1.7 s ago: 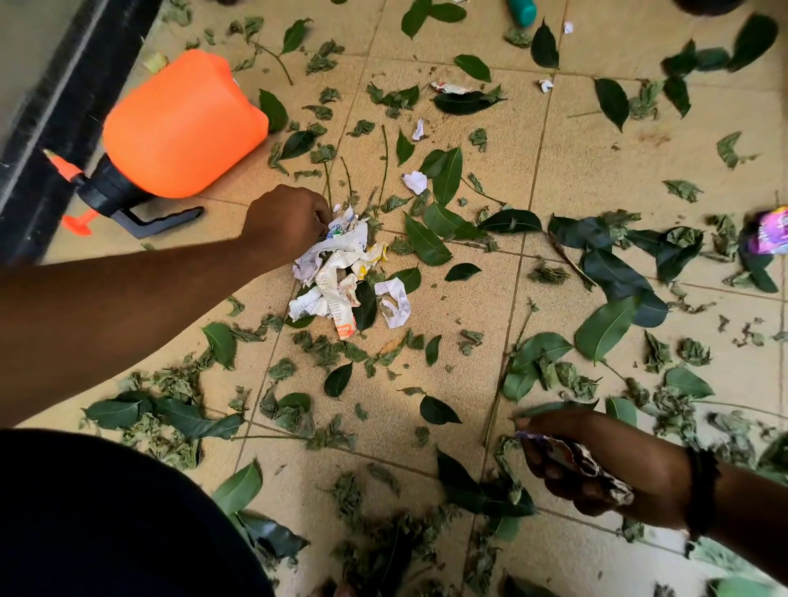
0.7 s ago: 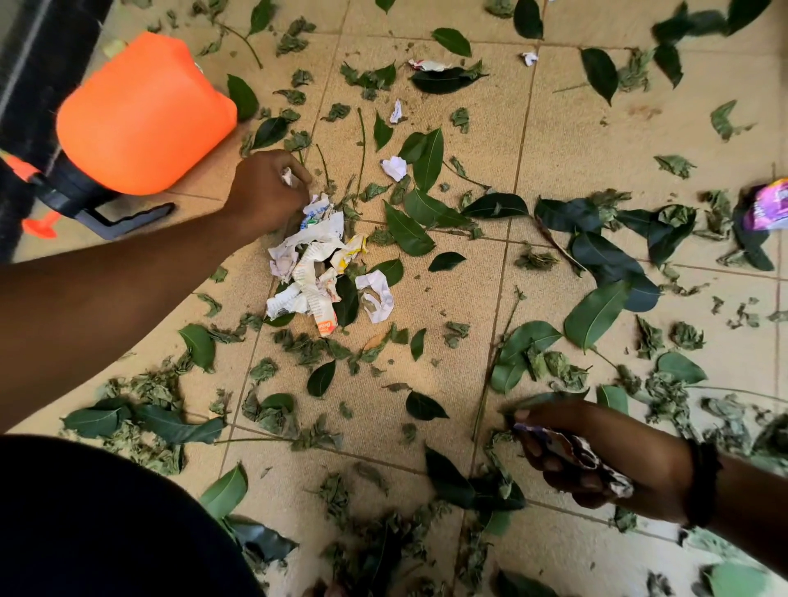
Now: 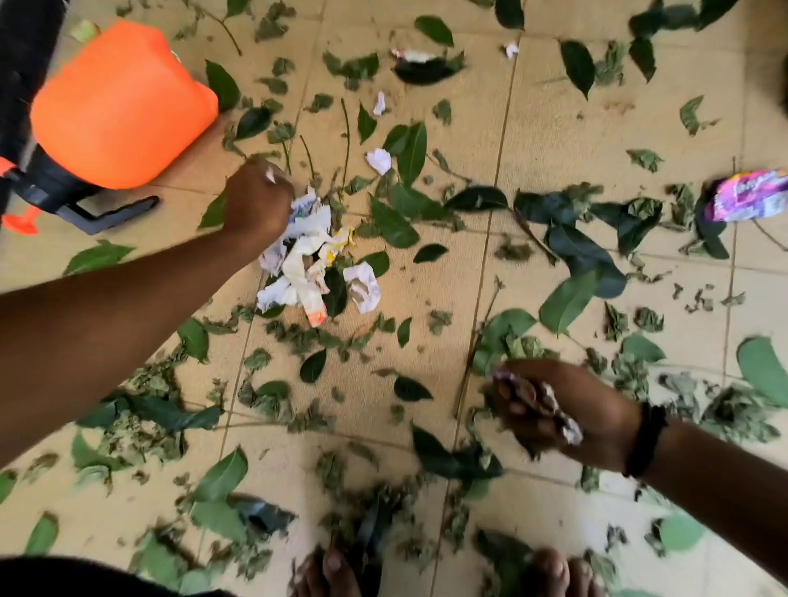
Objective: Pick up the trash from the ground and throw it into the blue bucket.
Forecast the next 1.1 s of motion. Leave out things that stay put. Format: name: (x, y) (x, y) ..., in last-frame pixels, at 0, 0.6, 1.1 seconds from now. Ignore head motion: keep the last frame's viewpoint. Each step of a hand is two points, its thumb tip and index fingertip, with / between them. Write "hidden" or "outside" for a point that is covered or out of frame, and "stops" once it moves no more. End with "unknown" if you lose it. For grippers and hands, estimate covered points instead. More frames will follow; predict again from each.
small crumpled paper bits: (270, 176) outside hidden
left hand: (280, 187)/(284, 189) outside unknown

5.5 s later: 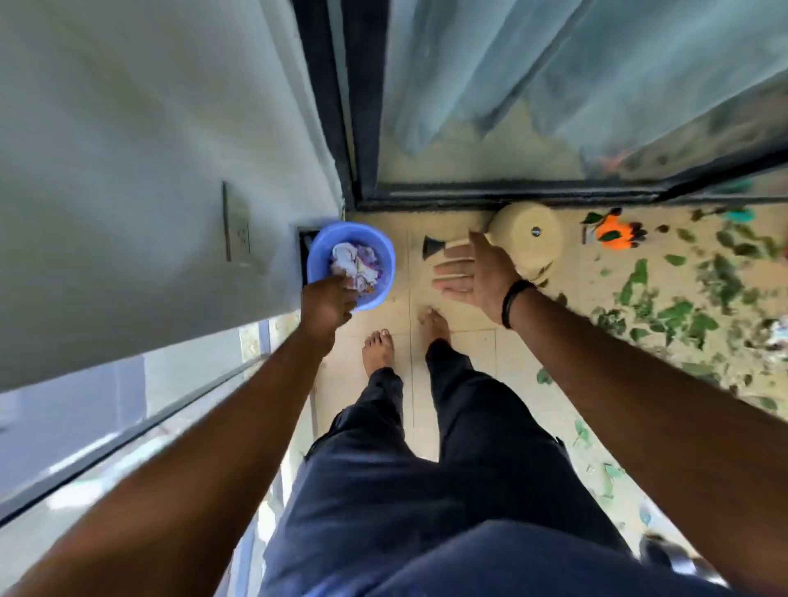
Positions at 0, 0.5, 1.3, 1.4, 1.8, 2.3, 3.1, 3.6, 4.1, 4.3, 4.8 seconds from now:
bunch of torn white paper strips: hidden outside outside outside outside outside outside outside outside (786, 330) outside
left hand: (341, 293)/(352, 295) (735, 290)/(720, 298) outside outside outside outside outside outside (784, 332)/(773, 330) (781, 326)/(772, 324) outside
right hand: (472, 230)/(440, 259) outside outside outside outside outside outside outside outside outside/(780, 329) outside

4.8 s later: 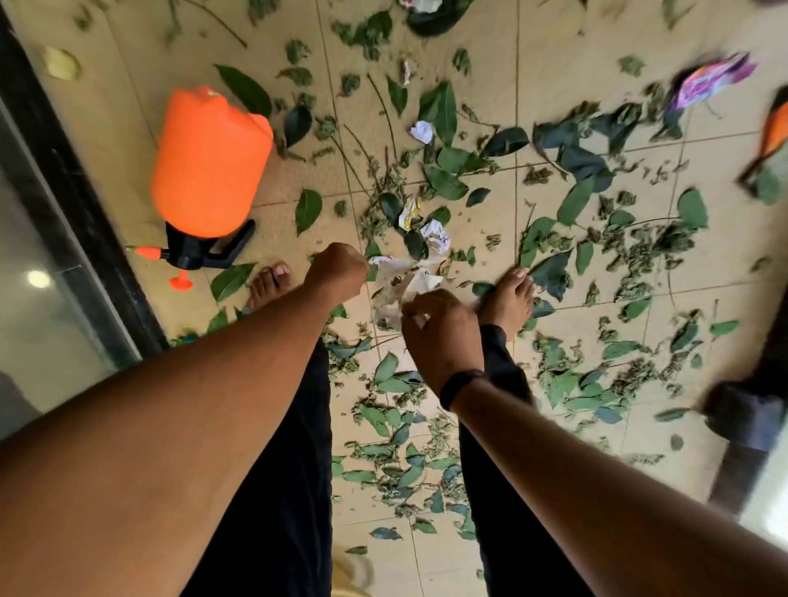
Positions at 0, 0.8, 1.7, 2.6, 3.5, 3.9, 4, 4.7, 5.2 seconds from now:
bunch of torn white paper strips: (404, 286) (421, 314) (465, 357) hidden hidden outside outside outside outside
left hand: (357, 270)/(361, 276) (377, 290)/(385, 285) (429, 322)/(412, 301) unknown
right hand: (412, 313)/(403, 315) (431, 345)/(436, 361) (506, 397)/(538, 415) unknown

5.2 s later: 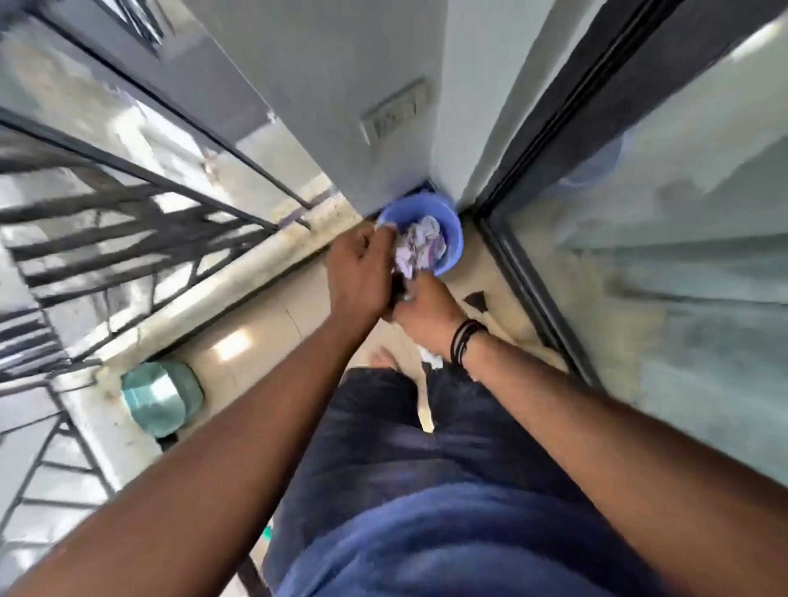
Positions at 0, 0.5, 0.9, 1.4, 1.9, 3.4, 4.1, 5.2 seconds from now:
bunch of torn white paper strips: (408, 273) (422, 269) (414, 250) (412, 245) (412, 245) hidden hidden hidden
left hand: (386, 232)/(390, 265) (410, 253)/(411, 261) (396, 245)/(400, 245) (385, 246)/(391, 248) (372, 258)/(385, 261) outside outside outside
right hand: (385, 307)/(383, 304) (424, 261)/(428, 270) (431, 253)/(434, 248) (436, 253)/(434, 259) (563, 311)/(537, 311) outside outside outside

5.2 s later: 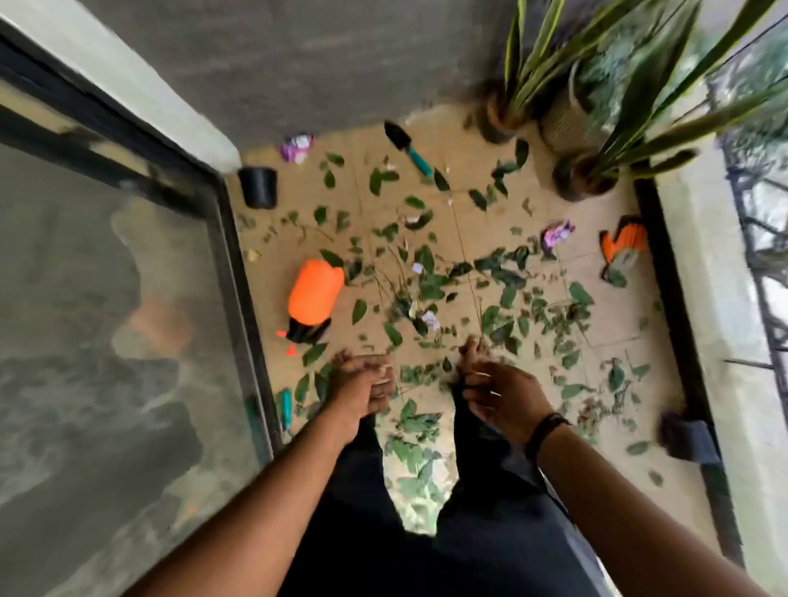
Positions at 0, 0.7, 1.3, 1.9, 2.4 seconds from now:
left hand: (379, 373)/(391, 365) (404, 332)/(411, 333) (411, 309)/(408, 307) (414, 308)/(411, 307) (400, 248)/(395, 248)
right hand: (483, 370)/(472, 371) (433, 332)/(429, 332) (428, 320)/(440, 315) (433, 309)/(433, 311) (420, 259)/(425, 261)

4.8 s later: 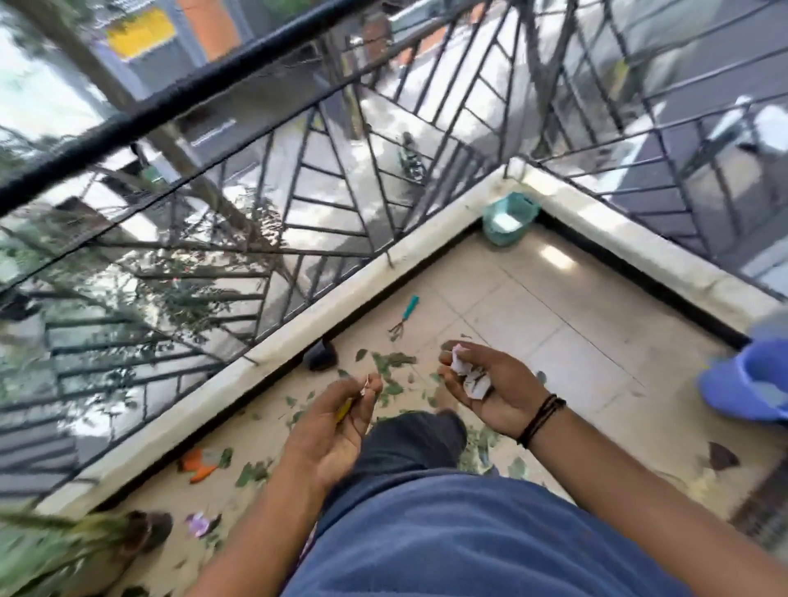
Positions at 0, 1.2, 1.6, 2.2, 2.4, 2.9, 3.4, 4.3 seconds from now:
yellow and white paper scrap: (350, 402) outside outside outside hidden hidden hidden hidden
crumpled white printed paper: (477, 384) outside outside hidden hidden hidden hidden hidden
small white paper ball: (461, 361) outside outside hidden hidden hidden hidden hidden
left hand: (373, 381)/(371, 382) outside outside outside outside outside outside (553, 587)/(519, 569)
right hand: (458, 353)/(448, 352) outside outside outside outside outside outside/(779, 441) (316, 422)/(334, 423)

